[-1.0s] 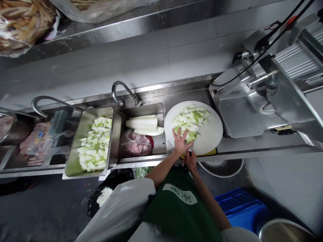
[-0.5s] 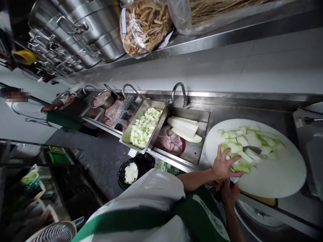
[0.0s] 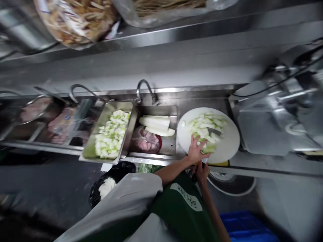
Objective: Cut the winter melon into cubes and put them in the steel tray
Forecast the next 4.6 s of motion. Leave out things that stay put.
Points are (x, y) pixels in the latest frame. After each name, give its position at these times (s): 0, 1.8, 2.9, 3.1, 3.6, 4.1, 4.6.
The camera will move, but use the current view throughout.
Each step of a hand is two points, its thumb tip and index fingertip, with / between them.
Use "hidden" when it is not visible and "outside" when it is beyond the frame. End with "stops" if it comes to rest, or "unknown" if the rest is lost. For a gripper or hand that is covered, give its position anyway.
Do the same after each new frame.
steel cleaver with black handle: (210, 143) (119, 128) (225, 165) (229, 166) (218, 145) (210, 149) (215, 147)
bunch of winter melon cubes: (204, 140) (109, 138) hidden hidden hidden hidden hidden
bunch of winter melon cubes: hidden (204, 129) (204, 129) (204, 129) (209, 131) (208, 132) (211, 136)
left hand: (213, 155)/(209, 142) (114, 135)/(107, 131) (178, 124)/(180, 121) (190, 123)/(190, 117) (211, 143)/(206, 127) (214, 143)/(211, 131) (218, 148)/(216, 136)
right hand: (201, 159)/(200, 166) (124, 136)/(128, 137) (223, 175)/(226, 184) (225, 173)/(228, 182) (213, 151)/(211, 155) (206, 147)/(205, 150) (208, 151)/(206, 154)

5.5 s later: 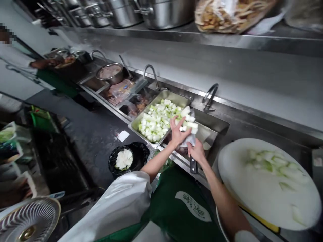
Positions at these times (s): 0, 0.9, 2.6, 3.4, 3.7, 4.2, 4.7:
steel cleaver with black handle: (190, 137) (254, 187) hidden (275, 193) (264, 188) (259, 185) (253, 175)
bunch of winter melon cubes: (186, 122) (168, 108) hidden hidden hidden hidden hidden
bunch of winter melon cubes: (270, 166) (270, 166) (286, 171) (280, 174) (275, 173) (271, 166) (179, 115)
left hand: (192, 127)/(187, 118) (172, 110)/(171, 107) (274, 177)/(273, 162) (274, 190)/(277, 174) (271, 188)/(274, 173) (272, 183)/(277, 166) (184, 123)/(180, 113)
right hand: (186, 140)/(188, 142) (246, 199)/(249, 210) unknown

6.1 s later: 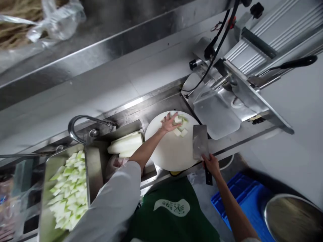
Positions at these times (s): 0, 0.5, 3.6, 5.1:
steel cleaver with black handle: (200, 143) (196, 124) hidden (173, 132)
left hand: (181, 125)/(176, 114) (175, 136)/(176, 119) (147, 154)/(147, 156) (103, 183)/(105, 181)
right hand: (201, 154)/(205, 160) (196, 136)/(201, 139) unknown

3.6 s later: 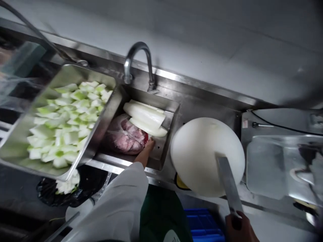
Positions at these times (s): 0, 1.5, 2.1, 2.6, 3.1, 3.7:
steel cleaver with black handle: hidden (217, 148) (244, 169) (212, 127) (208, 151) (210, 154)
curved steel faucet spout: (139, 46) (139, 46) (139, 46) (139, 46) (149, 55) (152, 56)
left hand: (159, 140)/(157, 141) (116, 143)/(116, 141) unknown

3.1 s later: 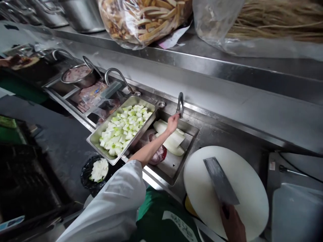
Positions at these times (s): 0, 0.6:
left hand: (178, 114)/(181, 112) (180, 119)/(181, 121)

